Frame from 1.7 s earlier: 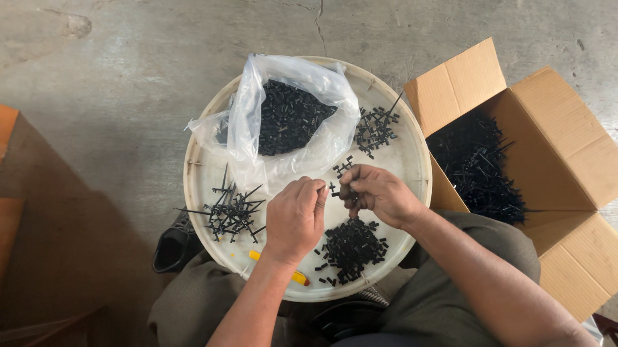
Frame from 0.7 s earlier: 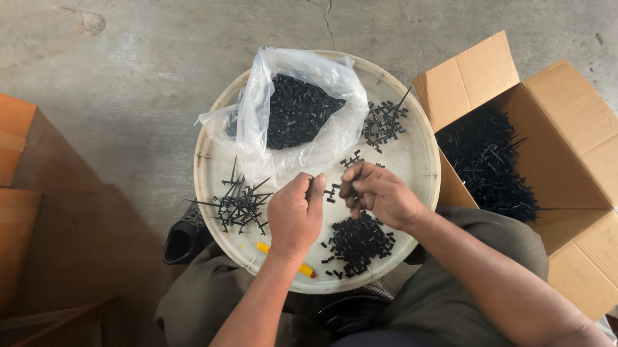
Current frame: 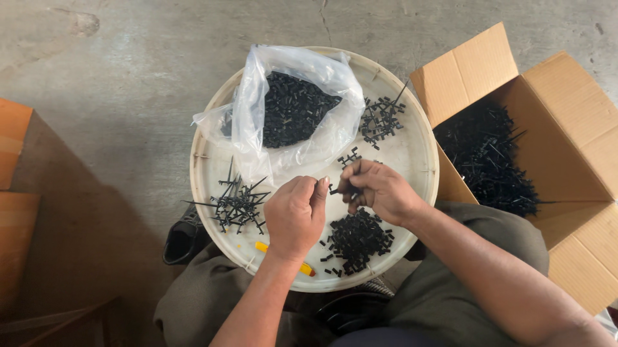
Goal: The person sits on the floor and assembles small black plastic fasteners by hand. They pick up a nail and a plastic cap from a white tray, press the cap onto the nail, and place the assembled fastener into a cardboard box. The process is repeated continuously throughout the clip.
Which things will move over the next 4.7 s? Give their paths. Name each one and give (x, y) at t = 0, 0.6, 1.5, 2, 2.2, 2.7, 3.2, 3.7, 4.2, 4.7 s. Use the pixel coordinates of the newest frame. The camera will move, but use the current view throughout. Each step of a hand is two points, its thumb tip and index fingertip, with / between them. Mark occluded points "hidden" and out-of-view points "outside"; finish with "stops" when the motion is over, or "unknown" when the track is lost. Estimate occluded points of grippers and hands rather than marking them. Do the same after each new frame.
black plastic sprue with caps: (331, 190) (254, 183) hidden hidden hidden hidden hidden hidden hidden hidden
black plastic sprue with caps: (364, 167) (364, 167) (360, 170) (336, 216) (338, 208) (358, 216) (358, 213) (358, 209) (357, 204) (368, 207)
left hand: (328, 179)/(315, 195) (279, 184)/(272, 192) (317, 196)/(307, 181) (339, 217)/(335, 209) (336, 209)/(332, 208) (348, 217)/(342, 220) (355, 231)/(347, 230) (350, 216)/(344, 220) (342, 201)/(337, 204) (360, 209)/(351, 209)
right hand: (356, 175)/(349, 180) (331, 219)/(333, 218) (370, 172)/(371, 163) (348, 199)/(348, 197) (352, 193)/(352, 186) (365, 163)/(363, 171) (374, 170)/(373, 182) (363, 182)/(364, 199) (370, 200)/(365, 191) (362, 177)/(361, 189)

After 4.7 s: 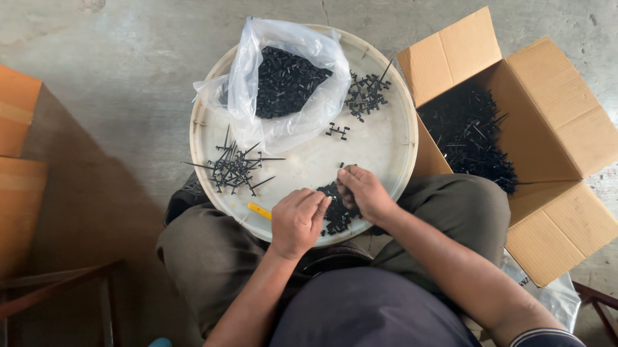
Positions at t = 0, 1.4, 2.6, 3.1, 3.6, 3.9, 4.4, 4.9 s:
black plastic sprue with caps: (333, 196) (251, 184) hidden hidden hidden hidden hidden hidden
black plastic sprue with caps: (337, 130) (340, 142) (341, 225) (323, 203) (311, 215) (325, 211) (300, 212) (316, 211)
left hand: (329, 197)/(321, 197) (262, 186)/(240, 176) (338, 242)/(333, 247) (323, 205)/(318, 204) (317, 200)/(313, 215) (321, 209)/(314, 218) (300, 194)/(296, 211) (311, 198)/(304, 213)
right hand: (339, 167)/(338, 179) (340, 146)/(344, 139) (347, 204)/(351, 209) (331, 201)/(335, 211) (324, 224)/(333, 221) (332, 209)/(337, 214) (327, 228)/(335, 225) (329, 212)/(325, 205)

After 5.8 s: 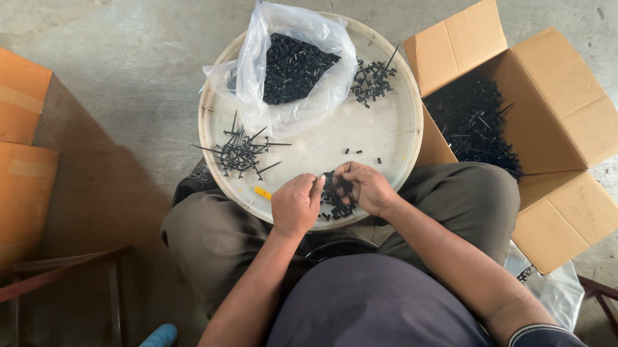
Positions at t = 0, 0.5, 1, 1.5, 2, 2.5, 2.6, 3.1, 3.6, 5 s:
black plastic sprue with caps: (327, 180) (302, 187) (222, 163) hidden hidden hidden hidden hidden hidden hidden
black plastic sprue with caps: hidden hidden hidden hidden hidden (367, 88) (370, 90) (349, 105) (318, 139) (334, 154)
left hand: (324, 177)/(315, 186) (301, 172)/(297, 185) (226, 158)/(227, 153) (296, 152)/(291, 144) (335, 160)/(321, 135) (333, 152)/(322, 133) (334, 152)/(324, 129) (331, 147)/(318, 121) (310, 130)/(311, 134) (328, 158)/(324, 160)
right hand: (349, 173)/(343, 175) (324, 203)/(331, 201) (359, 172)/(352, 165) (360, 103)/(363, 75) (352, 95)/(357, 56) (371, 99)/(367, 98) (369, 99)/(367, 93) (358, 102)/(365, 95) (324, 128)/(326, 135) (344, 145)/(340, 157)

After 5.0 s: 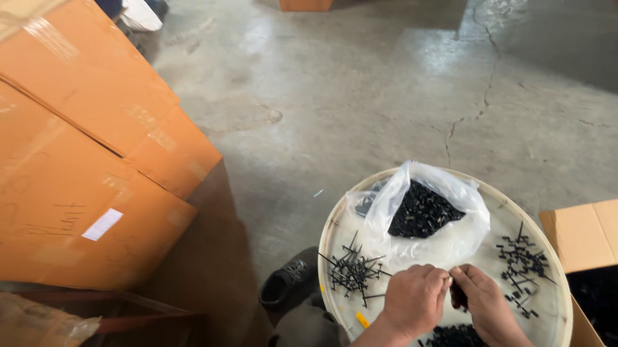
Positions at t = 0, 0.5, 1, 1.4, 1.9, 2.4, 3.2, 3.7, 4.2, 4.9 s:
black plastic sprue with caps: (451, 281) (434, 256) (447, 270) (421, 262) (444, 277) (447, 271) (444, 283) hidden hidden hidden
black plastic sprue with caps: hidden hidden (502, 269) (502, 269) (502, 269) (502, 269) (502, 269) (489, 271) (472, 275) (464, 281)
left hand: (454, 284)/(448, 284) (425, 250)/(417, 258) (445, 264)/(439, 263) (420, 243)/(412, 255) (449, 261)/(440, 267) (448, 260)/(437, 264) (443, 270)/(429, 276) (417, 243)/(422, 253) (443, 275)/(441, 267) (457, 274)/(454, 274)
right hand: (459, 275)/(451, 286) (472, 270)/(460, 271) (445, 281)/(454, 285) (453, 284)/(455, 288) (449, 276)/(449, 275) (463, 273)/(454, 278) (441, 289)/(448, 293) (507, 257)/(501, 262) (475, 269)/(488, 278) (462, 275)/(463, 281)

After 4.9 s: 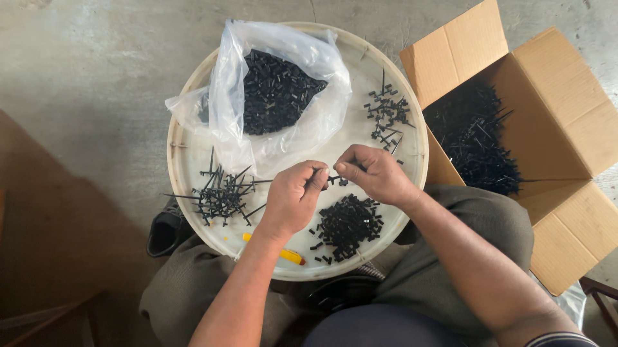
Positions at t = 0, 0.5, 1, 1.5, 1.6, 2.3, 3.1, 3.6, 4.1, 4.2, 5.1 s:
black plastic sprue with caps: (334, 179) (328, 166) (301, 176) (322, 173) (326, 181) (326, 171) (283, 182) (224, 155) hidden hidden hidden
black plastic sprue with caps: (392, 146) (392, 146) (392, 146) (392, 146) (392, 146) (392, 146) (392, 146) (388, 150) (385, 154) (383, 156) (330, 179)
left hand: (328, 172)/(327, 172) (324, 170)/(320, 167) (298, 155)/(296, 173) (315, 160)/(312, 168) (324, 165)/(317, 175) (322, 166)/(313, 171) (284, 159)/(278, 169) (234, 162)/(223, 157) (214, 145)/(184, 140) (191, 144)/(177, 135) (326, 179)/(319, 180)
right hand: (338, 167)/(341, 170) (355, 151)/(349, 160) (332, 188)/(341, 188) (334, 169)/(332, 165) (332, 172)/(335, 169) (348, 160)/(342, 171) (331, 203)/(337, 207) (380, 168)/(377, 160) (395, 158)/(394, 157) (396, 165)/(393, 162) (344, 198)/(335, 193)

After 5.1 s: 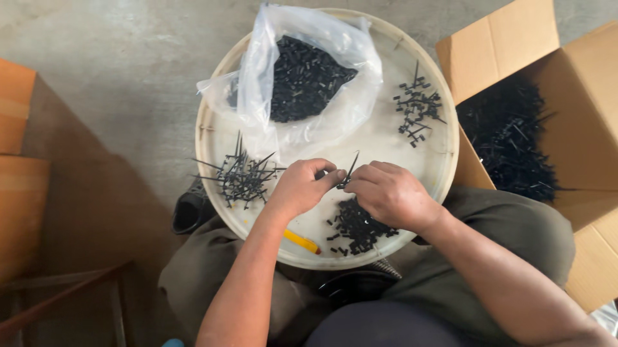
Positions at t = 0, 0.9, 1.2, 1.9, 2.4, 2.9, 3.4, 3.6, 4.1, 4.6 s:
black plastic sprue with caps: (347, 177) (339, 188) (352, 176) (355, 181) (345, 171) (352, 175) (360, 179) (349, 168) (345, 177) (344, 167)
left hand: (341, 175)/(334, 176) (345, 171)/(338, 176) (348, 183)/(344, 180) (344, 187)/(342, 183) (335, 175)/(332, 175) (343, 173)/(342, 170) (352, 180)/(351, 175) (345, 170)/(341, 167) (339, 166)/(334, 170) (339, 161)/(331, 167)
right hand: (359, 197)/(350, 191) (351, 205)/(350, 195) (355, 183)/(358, 166) (359, 173)/(367, 176) (379, 153)/(373, 152) (365, 162)/(354, 159) (363, 156)/(367, 164) (374, 150)/(367, 160) (350, 183)/(360, 183) (369, 167)/(358, 163)

